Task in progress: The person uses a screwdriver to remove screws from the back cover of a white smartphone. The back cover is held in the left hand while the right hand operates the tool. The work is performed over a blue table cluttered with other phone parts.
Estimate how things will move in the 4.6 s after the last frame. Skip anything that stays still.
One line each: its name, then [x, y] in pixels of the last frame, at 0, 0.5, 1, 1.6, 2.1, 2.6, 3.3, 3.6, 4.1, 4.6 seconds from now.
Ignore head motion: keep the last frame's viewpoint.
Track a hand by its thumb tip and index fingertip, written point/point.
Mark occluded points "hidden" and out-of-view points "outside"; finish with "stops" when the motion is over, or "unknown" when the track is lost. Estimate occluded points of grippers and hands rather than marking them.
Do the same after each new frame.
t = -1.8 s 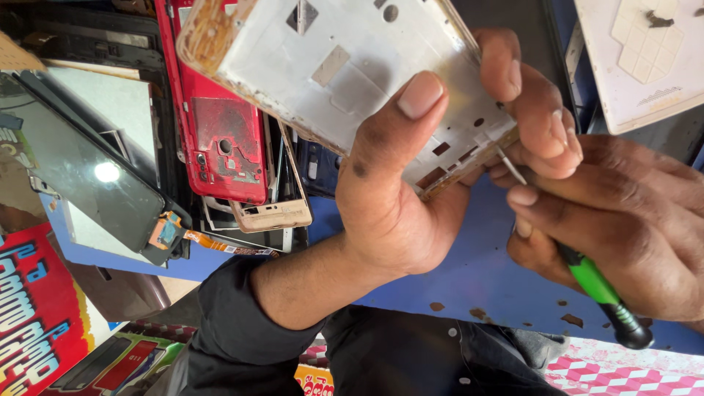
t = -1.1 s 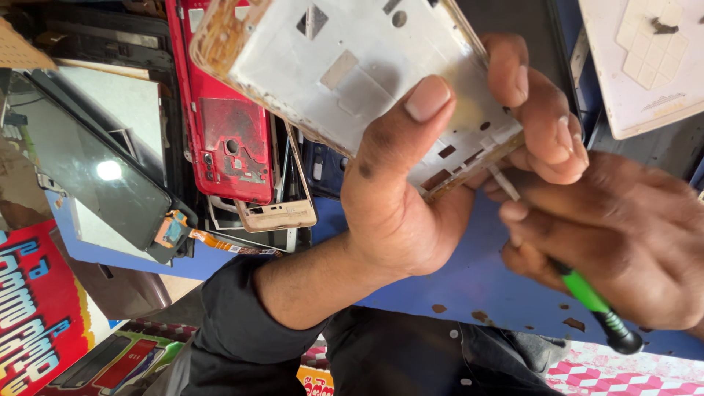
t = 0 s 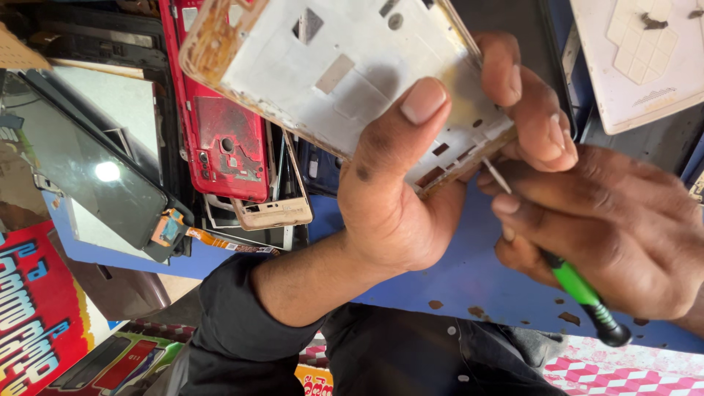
white and gold phone frame: [352, 75] [359, 76] [358, 76] [356, 65] [354, 71] [359, 68] [362, 81] [364, 83] [356, 90] [356, 81]
green and black screwdriver: [557, 262] [567, 264] [575, 266] [564, 250] [568, 251] [578, 255] [596, 266] [583, 261] [592, 251] [592, 243]
left hand: [407, 139]/[444, 138] [408, 140]/[444, 137] [406, 141]/[438, 135] [413, 140]/[444, 131] [422, 138]/[449, 129] [419, 138]/[443, 126] [418, 139]/[441, 126] [424, 139]/[443, 126] [435, 139]/[453, 122] [441, 132]/[455, 115]
right hand: [493, 222]/[515, 194] [504, 234]/[514, 197] [509, 232]/[521, 188] [497, 223]/[523, 191] [498, 229]/[521, 197] [518, 203]/[522, 167] [544, 206]/[521, 188] [529, 202]/[496, 190] [523, 206]/[486, 180] [537, 175]/[486, 162]

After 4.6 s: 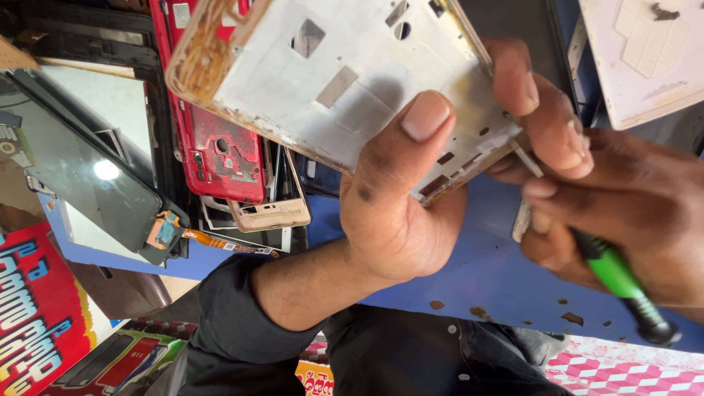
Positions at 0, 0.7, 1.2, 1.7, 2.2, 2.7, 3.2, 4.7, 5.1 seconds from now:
white and gold phone frame: [350, 84] [338, 78] [337, 73] [347, 62] [348, 70] [354, 69] [349, 67] [344, 88] [349, 88]
green and black screwdriver: [592, 246] [586, 234] [580, 236] [579, 233] [588, 234] [610, 244] [601, 245] [614, 255] [615, 258]
left hand: [437, 137]/[452, 117] [445, 138]/[459, 115] [448, 140]/[458, 113] [451, 142]/[457, 115] [445, 143]/[452, 113] [429, 142]/[435, 113] [436, 140]/[441, 109] [448, 142]/[445, 104] [445, 144]/[441, 106]
right hand: [537, 177]/[485, 163] [496, 190]/[497, 145] [500, 205]/[515, 169] [511, 198]/[533, 168] [529, 195]/[527, 163] [550, 167]/[528, 139] [531, 195]/[533, 159] [538, 208]/[540, 171] [540, 198]/[539, 164]

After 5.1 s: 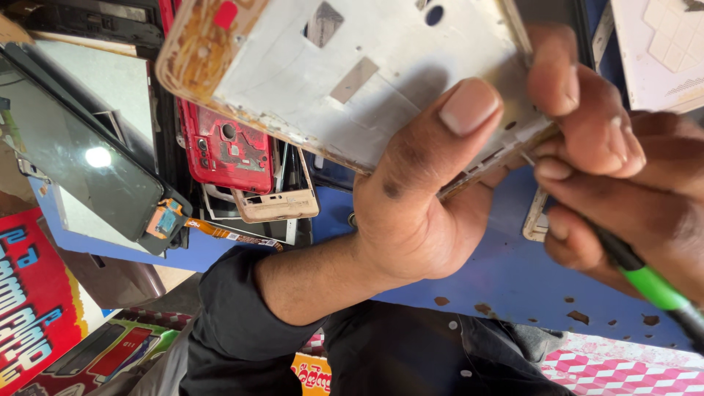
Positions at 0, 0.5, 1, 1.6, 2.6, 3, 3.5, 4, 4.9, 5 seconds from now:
green and black screwdriver: [625, 257] [640, 271] [636, 272] [629, 253] [637, 244] [628, 255] [625, 255] [638, 253] [651, 261] [648, 263]
left hand: [466, 137]/[459, 98] [496, 152]/[465, 101] unknown
right hand: [550, 195]/[551, 161] [557, 182]/[554, 151] [561, 175]/[558, 151] [557, 185]/[556, 161] [557, 165]/[557, 141] [565, 164]/[565, 140] [554, 169]/[551, 143] [542, 181]/[544, 143] [556, 216]/[570, 170] [559, 215]/[573, 170]

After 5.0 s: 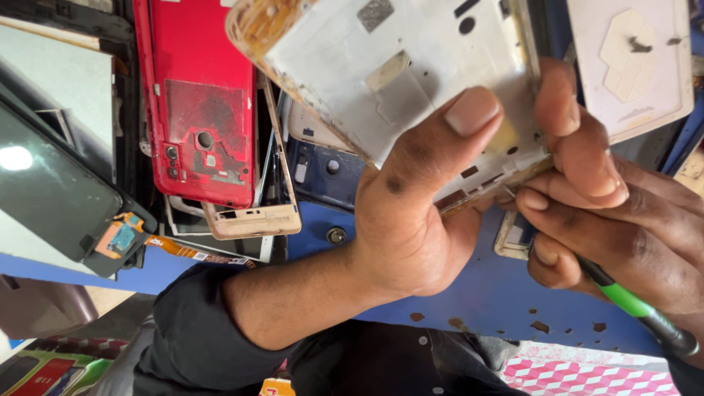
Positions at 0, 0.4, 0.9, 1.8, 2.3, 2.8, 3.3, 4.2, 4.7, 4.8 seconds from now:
green and black screwdriver: [598, 277] [596, 276] [576, 281] [589, 272] [597, 278] [606, 279] [610, 284] [613, 278] [631, 278] [630, 283]
right hand: [521, 233]/[535, 192] [517, 223]/[528, 178] [522, 211]/[527, 169] [530, 190]/[526, 161] [540, 182]/[530, 158] [544, 178]/[530, 159] [539, 180]/[520, 161] [537, 182]/[518, 159] [546, 171]/[528, 144] [545, 177]/[526, 148]

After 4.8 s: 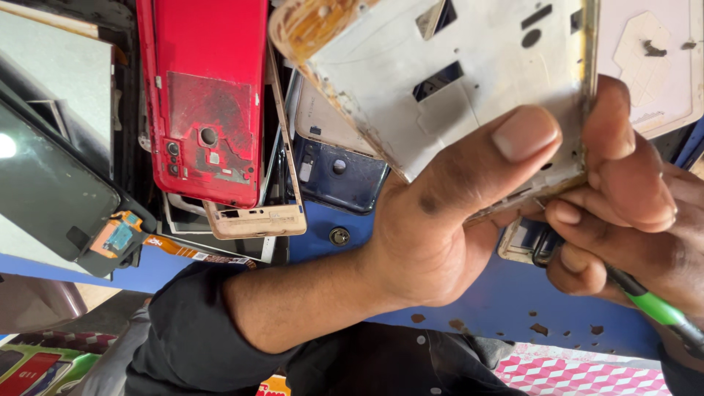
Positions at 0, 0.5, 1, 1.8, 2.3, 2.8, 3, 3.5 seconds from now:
green and black screwdriver: [631, 286] [620, 278] [627, 287] [642, 285] [623, 293] [627, 296] [631, 295] [648, 301]
right hand: [548, 178]/[530, 148] [547, 187]/[527, 154] [550, 175]/[533, 138] [566, 161]/[561, 115] [560, 198]/[543, 155] [560, 201]/[544, 157] [569, 197]/[552, 151] [560, 224]/[556, 180]

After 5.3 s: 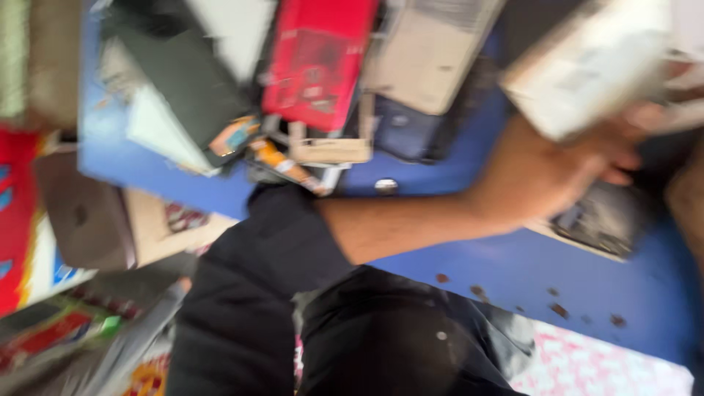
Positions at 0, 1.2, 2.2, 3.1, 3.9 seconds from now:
white and gold phone frame: [588, 64] [501, 74] [499, 57] [513, 62] [501, 99]
green and black screwdriver: hidden [691, 228] [689, 189] [682, 188] [680, 238]
left hand: [649, 125]/[650, 110] [576, 107]/[599, 101] [558, 83]/[587, 82] [595, 114]/[609, 74] [601, 163]/[632, 115]

